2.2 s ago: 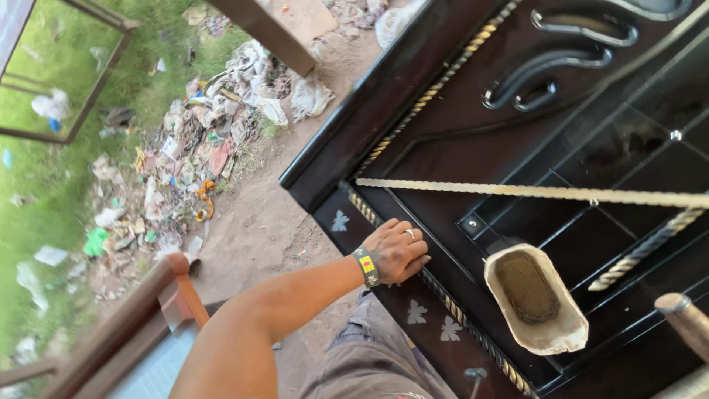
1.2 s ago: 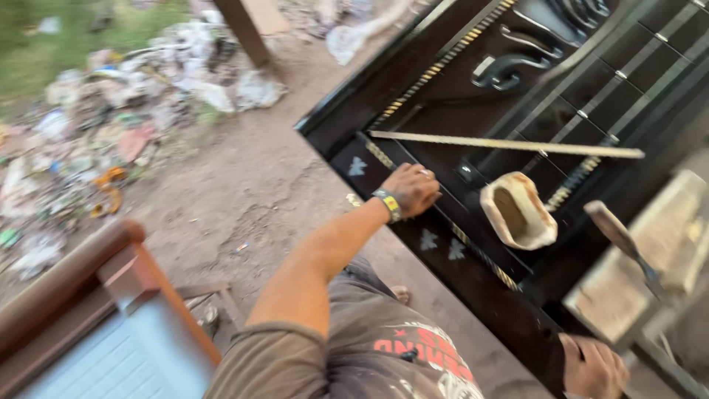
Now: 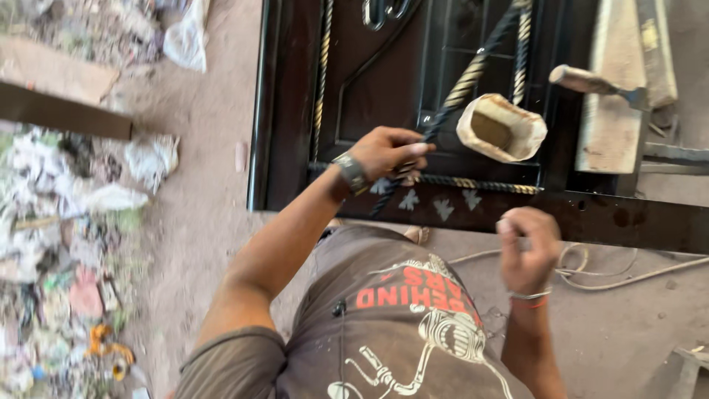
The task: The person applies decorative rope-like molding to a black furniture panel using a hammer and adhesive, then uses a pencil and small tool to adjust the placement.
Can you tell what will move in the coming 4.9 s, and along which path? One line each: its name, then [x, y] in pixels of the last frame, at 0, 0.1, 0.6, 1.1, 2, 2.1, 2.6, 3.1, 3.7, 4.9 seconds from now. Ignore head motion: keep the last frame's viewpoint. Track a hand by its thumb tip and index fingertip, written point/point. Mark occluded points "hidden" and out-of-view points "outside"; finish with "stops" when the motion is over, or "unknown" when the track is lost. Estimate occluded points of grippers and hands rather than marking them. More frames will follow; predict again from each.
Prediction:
long black and gold rope molding strip: [454, 100] [481, 97] [622, 141] [525, 216] [532, 222] [506, 217] [668, 174] [667, 140] [605, 36] hidden
wooden-handled chisel: [600, 85] [600, 85] [600, 85] [600, 85] [600, 85] [600, 85] [600, 85] [551, 96] [504, 165] [521, 151]
wooden-handled hammer: [656, 50] [656, 50] [656, 50] [656, 50] [656, 50] [656, 50] [656, 50] [656, 50] [656, 50] outside
left hand: [424, 146]/[431, 149] [438, 153]/[443, 156] [423, 217]/[431, 217] [391, 246]/[396, 241] [421, 216]/[413, 202] [433, 195]/[423, 182] [583, 113]/[602, 58] [542, 110]/[528, 91] [458, 127]/[468, 122] [536, 170]/[517, 138]
right hand: [506, 220]/[510, 219] [526, 204]/[530, 205] [588, 190]/[618, 170] [572, 226]/[562, 214] [706, 253]/outside [680, 271]/[694, 266] [585, 300]/[573, 289] [596, 247]/[586, 240] [585, 108]/[581, 106] [645, 79]/[626, 64]

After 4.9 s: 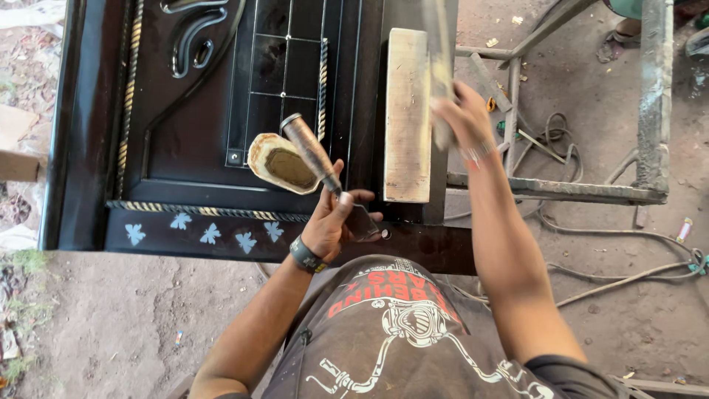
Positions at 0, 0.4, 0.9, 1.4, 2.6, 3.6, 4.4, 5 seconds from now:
long black and gold rope molding strip: hidden [425, 83] [425, 83] [425, 83] [425, 83] [396, 69] [430, 31] [430, 31]
wooden-handled chisel: [328, 177] [366, 128] [350, 140] [333, 157] [335, 182] [335, 174] [401, 107] [406, 121]
wooden-handled hammer: [440, 67] [546, 138] [529, 207] [496, 210] [515, 214] [515, 214] [515, 214] [499, 204]
left hand: [346, 195]/[339, 164] [383, 160]/[390, 145] [363, 169]/[369, 165] [345, 187]/[351, 184] [349, 209]/[353, 205] [354, 201]/[360, 192] [409, 133]/[400, 131] [408, 144]/[390, 147]
right hand: [436, 108]/[435, 94] [479, 221]/[486, 211] [475, 238]/[491, 228] [472, 273]/[490, 255] [453, 161]/[468, 143] [399, 127]/[403, 123] [508, 214]/[504, 214] [481, 252]/[493, 244]

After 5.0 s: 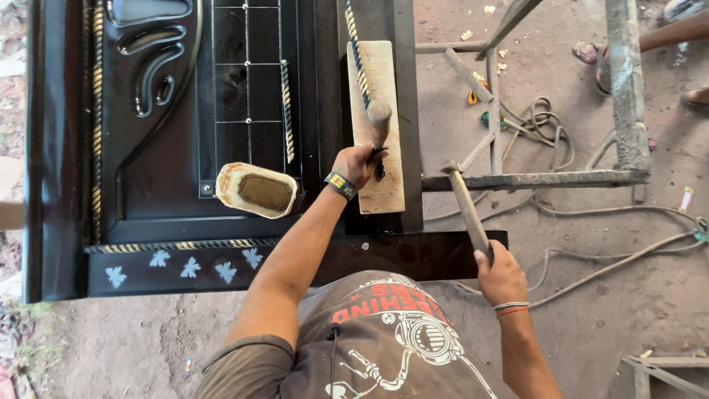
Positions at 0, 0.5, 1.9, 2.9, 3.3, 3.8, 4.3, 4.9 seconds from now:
wooden-handled chisel: [379, 133] [378, 142] [390, 130] [396, 146] [395, 146] [393, 147] [393, 136] [337, 137]
wooden-handled hammer: [471, 222] [466, 236] [646, 307] [613, 292] [654, 268] [664, 299] [657, 211] [495, 253]
left hand: [387, 153]/[370, 158] [375, 159]/[373, 161] [385, 152]/[383, 148] [393, 158]/[385, 161] [392, 158]/[382, 163] [391, 158]/[382, 162] [390, 153]/[387, 150] [365, 168]/[360, 177]
right hand: [477, 252]/[488, 241] [434, 270]/[447, 256] [481, 245]/[484, 239] [550, 240]/[554, 239] [605, 247]/[618, 220] [611, 244]/[626, 223] [561, 223]/[581, 212] [458, 259]/[466, 255]

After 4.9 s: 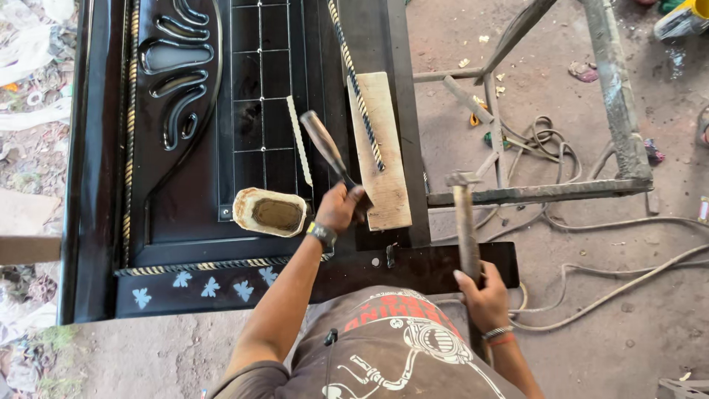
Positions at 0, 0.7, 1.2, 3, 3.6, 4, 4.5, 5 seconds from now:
long black and gold rope molding strip: [353, 75] [353, 75] [353, 75] [353, 75] [353, 75] [353, 75] [313, 47] [320, 120]
wooden-handled chisel: [336, 161] [353, 183] [387, 207] hidden [374, 216] [364, 193] stops
wooden-handled hammer: [469, 253] [438, 240] [450, 250] [431, 247] [444, 257] [446, 251] [431, 210] [413, 201]
left hand: [363, 189]/[359, 197] [371, 201]/[375, 216] [377, 236]/[366, 243] unknown
right hand: [460, 274]/[468, 269] [437, 269]/[453, 253] [445, 286]/[466, 270] [411, 290]/[432, 268] [434, 311]/[449, 283] [446, 302]/[459, 274] [432, 255]/[445, 225] [411, 235]/[426, 200]

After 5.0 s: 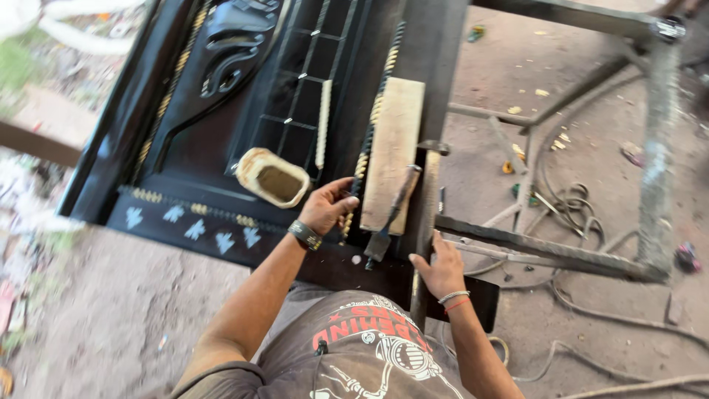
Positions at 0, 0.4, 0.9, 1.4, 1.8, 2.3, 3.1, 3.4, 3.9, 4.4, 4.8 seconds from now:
long black and gold rope molding strip: [373, 124] [338, 175] [217, 253] [201, 252] [206, 252] [208, 250] [195, 248] [188, 246] [178, 229] [194, 226] [193, 229]
wooden-handled hammer: [425, 227] [414, 215] stops
left hand: [356, 200]/[356, 180] [331, 239]/[334, 213] [212, 256]/[217, 241] [205, 248]/[206, 235] [205, 247]/[207, 234] [202, 246]/[202, 234] [155, 233]/[159, 226] [144, 232]/[143, 223] [141, 224]/[141, 216] [140, 227]/[137, 217] [140, 231]/[137, 220]
right hand: [414, 258]/[437, 232] [397, 228]/[422, 204] [285, 260]/[286, 245] [270, 260]/[269, 247] [277, 262]/[276, 249] [278, 262]/[278, 248] [278, 259]/[280, 249] [275, 259]/[277, 249] [269, 253]/[269, 243] [353, 272]/[359, 262] [350, 268]/[354, 260]

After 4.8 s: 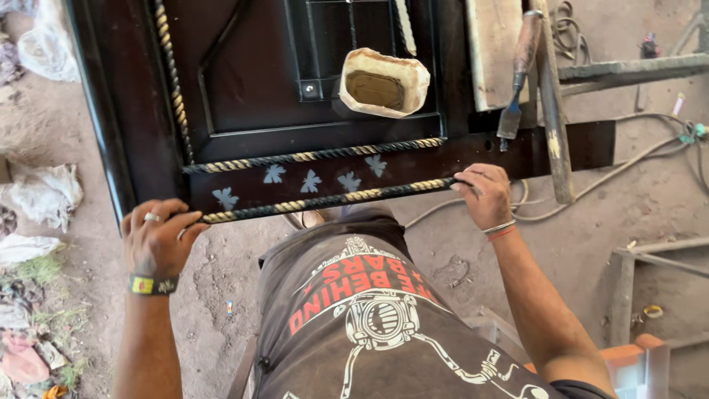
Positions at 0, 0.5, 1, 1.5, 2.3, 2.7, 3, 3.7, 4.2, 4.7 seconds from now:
long black and gold rope molding strip: [321, 202] [312, 172] [309, 169] [305, 168] [308, 167] [313, 169] [310, 170] [337, 155] [337, 157] [332, 157]
left hand: [203, 226]/[195, 216] [195, 190]/[184, 178] [192, 185]/[175, 178] [182, 185]/[170, 175] [178, 184]/[168, 176] [180, 185]/[168, 178] [173, 190]/[163, 184] [213, 188]/[199, 175] [225, 189]/[202, 169] [377, 176]/[368, 144]
right hand: [454, 185]/[458, 175] [445, 161]/[450, 149] [452, 157]/[454, 150] [451, 155]/[454, 149] [451, 153]/[456, 148] [454, 153]/[456, 149] [455, 152]/[450, 146] [469, 148]/[469, 144] [468, 152]/[466, 149] [455, 153]/[458, 148]

